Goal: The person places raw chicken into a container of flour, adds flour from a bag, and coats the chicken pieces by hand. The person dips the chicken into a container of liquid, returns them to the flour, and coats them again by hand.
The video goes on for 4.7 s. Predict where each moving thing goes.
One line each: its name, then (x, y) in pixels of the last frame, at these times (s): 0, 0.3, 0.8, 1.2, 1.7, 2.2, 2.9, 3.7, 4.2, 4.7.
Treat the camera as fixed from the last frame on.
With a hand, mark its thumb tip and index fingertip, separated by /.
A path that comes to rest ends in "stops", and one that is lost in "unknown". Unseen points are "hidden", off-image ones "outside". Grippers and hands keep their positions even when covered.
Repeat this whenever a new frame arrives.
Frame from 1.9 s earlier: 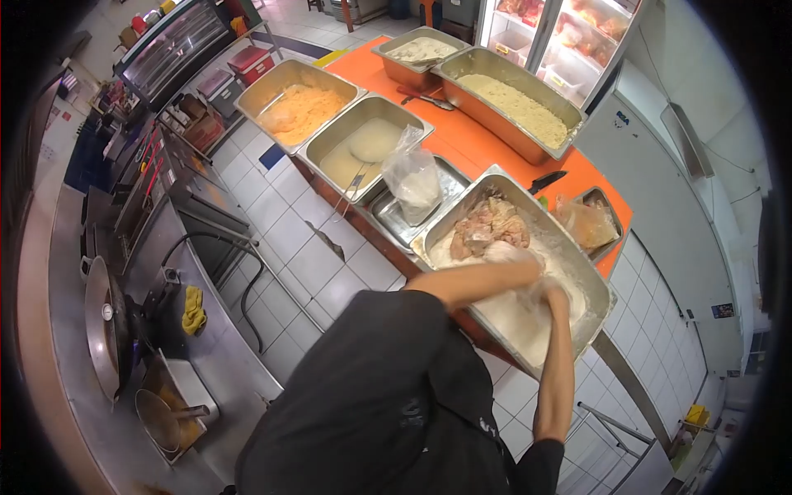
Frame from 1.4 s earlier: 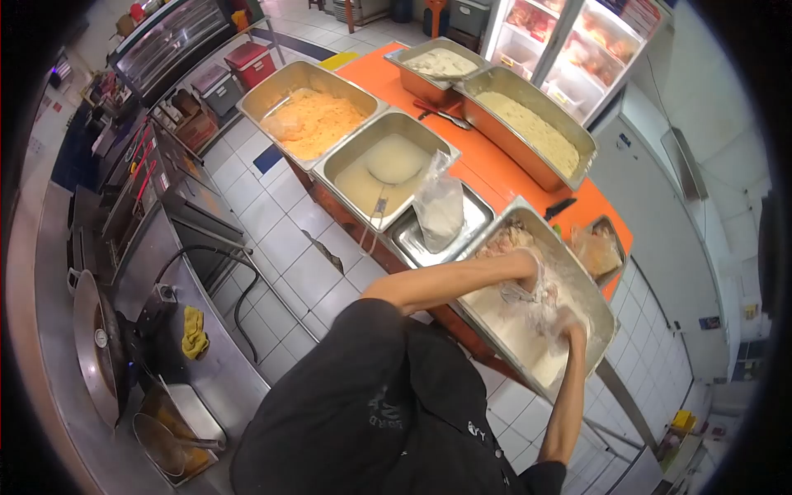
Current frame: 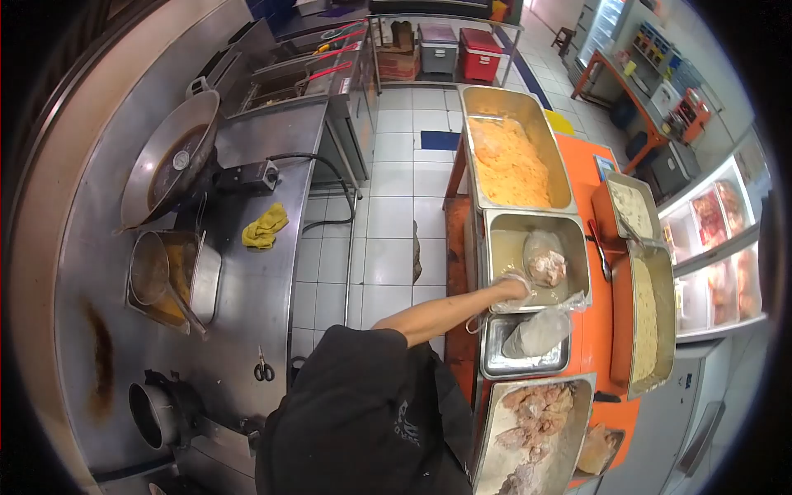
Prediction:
wire mesh strainer: (542, 261) (541, 263) (552, 260) (595, 348) (558, 416) (598, 319) (540, 244) (543, 268) (558, 263) (561, 380)
handful of floured chicken: (548, 266) (551, 268) (585, 290) (630, 415) (568, 454) hidden hidden hidden hidden hidden
handful of floured chicken: hidden hidden hidden hidden (555, 490) (627, 342) (554, 247) (549, 271) (572, 268) (575, 393)
left hand: (520, 293)/(516, 293) (513, 295)/(506, 295) (526, 290)/(523, 293) (549, 392)/(550, 387) (519, 414)/(529, 408) (557, 363)/(554, 361) (513, 256)/(512, 259) (514, 280)/(510, 282) (527, 289)/(523, 289) (526, 390)/(528, 386)
right hand: (520, 443)/(527, 444) (517, 480)/(524, 480) (518, 494)/(522, 494) outside outside (620, 370)/(629, 368) (621, 374)/(623, 373) (571, 336)/(571, 345) (601, 419)/(593, 422) outside

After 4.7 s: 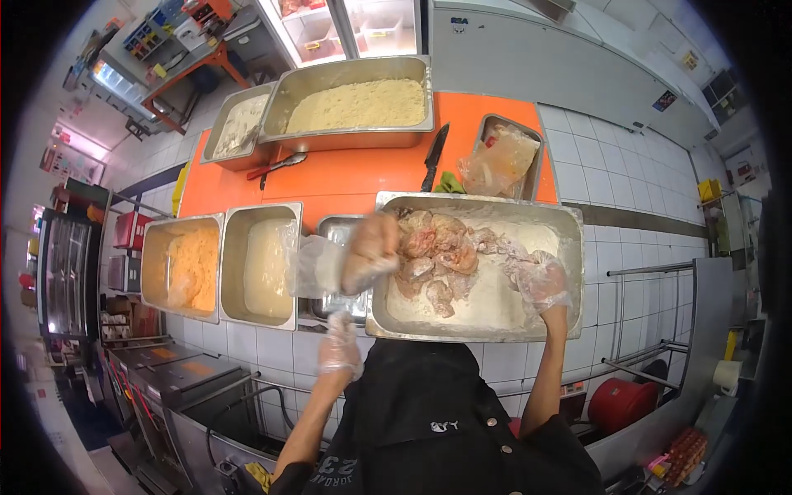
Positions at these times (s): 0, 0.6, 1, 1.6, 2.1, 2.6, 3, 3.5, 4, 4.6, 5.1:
wire mesh strainer: (365, 257) (317, 225) (257, 271) (267, 267) (265, 261) (361, 253) (268, 263) (264, 257) (270, 255) stops
clear plastic bag of flour: (318, 266) (318, 266) (318, 266) (318, 266) (318, 266) (318, 266) (318, 266) (331, 264) (352, 264) (396, 246) (419, 245)
floured chicken piece: (493, 243) (313, 227) (240, 272) (252, 258) (257, 242) hidden hidden hidden hidden hidden hidden
left hand: (352, 324)/(350, 319) (297, 323)/(305, 319) (247, 321)/(252, 324) (257, 314)/(258, 319) (272, 337)/(278, 335) (346, 342)/(343, 335) (266, 320)/(265, 315) (261, 316)/(260, 308) (302, 280)/(332, 274) (409, 253)/(375, 231) (453, 255)/(425, 231)
right hand: (521, 275)/(527, 268) (348, 249)/(353, 223) (338, 260)/(345, 239) (377, 245)/(385, 228) (486, 282)/(491, 264) (475, 292)/(480, 272) (276, 287)/(290, 274) (316, 268)/(317, 257) (394, 308)/(392, 284) (450, 264)/(446, 258) (474, 272)/(463, 266)

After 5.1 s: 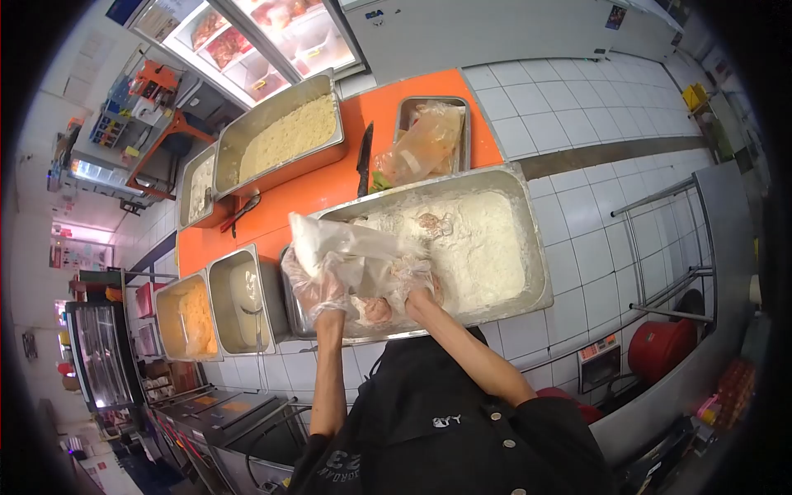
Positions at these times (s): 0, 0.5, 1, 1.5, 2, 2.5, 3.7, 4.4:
clear plastic bag of flour: (346, 254) (324, 304) (348, 294) (345, 260) (269, 278) (285, 287) stops
pile of raw chicken pieces: (398, 254) (398, 254) (398, 254) (398, 254) (398, 254) (387, 247) (393, 272) (420, 271)
left hand: (334, 264)/(302, 250) (300, 308)/(275, 302) (301, 305)/(301, 297) (278, 314)/(283, 305) (247, 339)/(247, 331) (349, 297)/(343, 286) (365, 255)/(341, 252) (390, 255)/(391, 266)
right hand: (406, 265)/(396, 262) (377, 298)/(375, 291) (340, 306)/(341, 275) (297, 294)/(295, 272) (217, 302)/(219, 291) (325, 260)/(319, 248) (424, 230)/(433, 225) (436, 264)/(429, 247)

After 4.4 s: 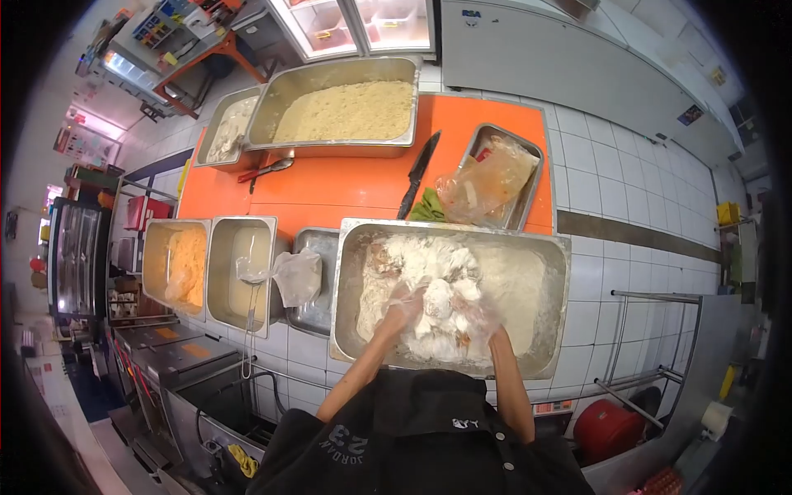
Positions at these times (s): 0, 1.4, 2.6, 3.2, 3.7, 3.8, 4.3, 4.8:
left hand: (419, 286)/(414, 293) (439, 268)/(436, 262) (403, 314)/(404, 313) (393, 260)/(374, 250) (440, 278)/(433, 271) (432, 281)/(422, 274) (392, 291)/(393, 293) (381, 299)/(372, 303)
right hand: (460, 309)/(457, 289) (462, 275)/(455, 271) (496, 318)/(503, 311) (489, 274)/(499, 271) (463, 284)/(458, 263) (469, 292)/(464, 270) (430, 264)/(421, 259) (412, 254)/(410, 245)

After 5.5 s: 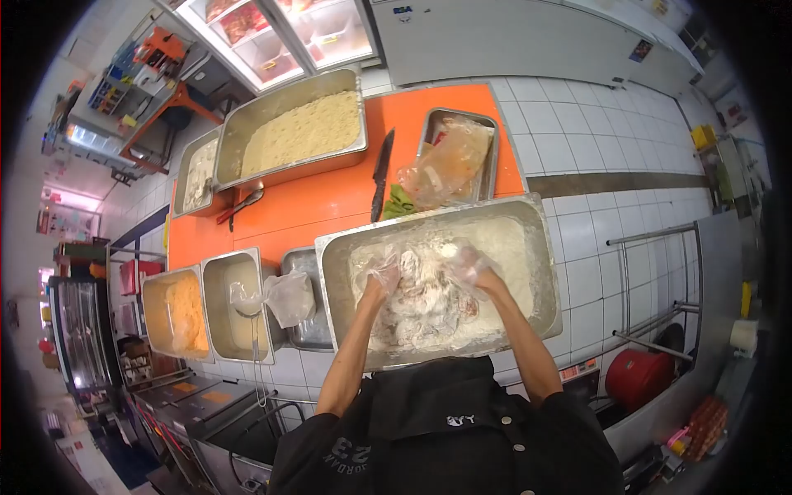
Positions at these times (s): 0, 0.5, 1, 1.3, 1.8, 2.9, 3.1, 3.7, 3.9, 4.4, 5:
left hand: (393, 265)/(394, 259) (396, 290)/(392, 292) (385, 310)/(385, 309) (412, 284)/(409, 287) (365, 259)/(347, 255) (408, 271)/(406, 275) (385, 297)/(385, 285) (397, 278)/(410, 276) (391, 277)/(393, 274) (405, 266)/(405, 265) (411, 289)/(411, 283)
right hand: (442, 269)/(443, 260) (428, 278)/(427, 272) (472, 283)/(472, 278) (434, 282)/(437, 278) (450, 239)/(452, 237) (434, 268)/(429, 260) (477, 285)/(475, 274) (458, 287)/(452, 283) (465, 272)/(463, 268) (448, 256)/(445, 250) (441, 283)/(434, 272)

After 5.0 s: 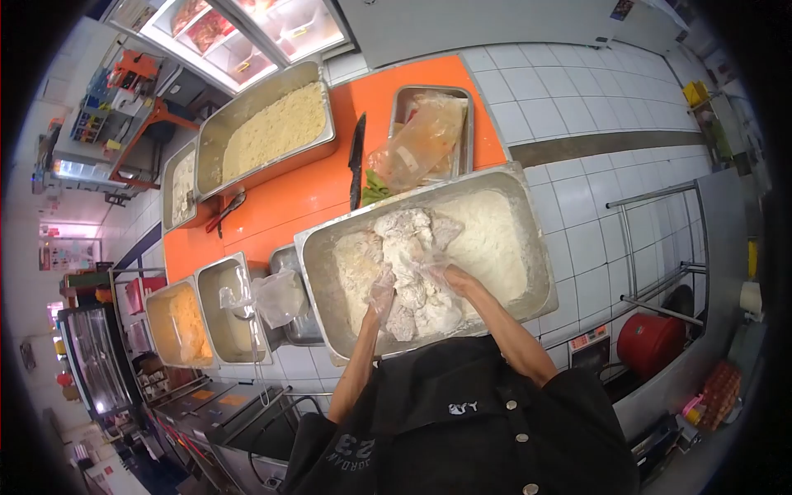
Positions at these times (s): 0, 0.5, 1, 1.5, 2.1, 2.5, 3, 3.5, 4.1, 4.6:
left hand: (396, 275)/(397, 268) (365, 294)/(362, 288) (377, 268)/(385, 258) (383, 243)/(365, 244) (359, 287)/(355, 291) (392, 252)/(395, 261) (376, 284)/(381, 290) (396, 259)/(398, 257) (405, 245)/(404, 237) (390, 263)/(375, 262)
right hand: (422, 267)/(415, 256) (453, 274)/(458, 249) (420, 260)/(415, 249) (415, 245)/(412, 240) (466, 265)/(460, 256) (423, 271)/(414, 263) (470, 282)/(466, 267) (460, 268)/(455, 251) (434, 253)/(433, 242) (445, 240)/(443, 233)

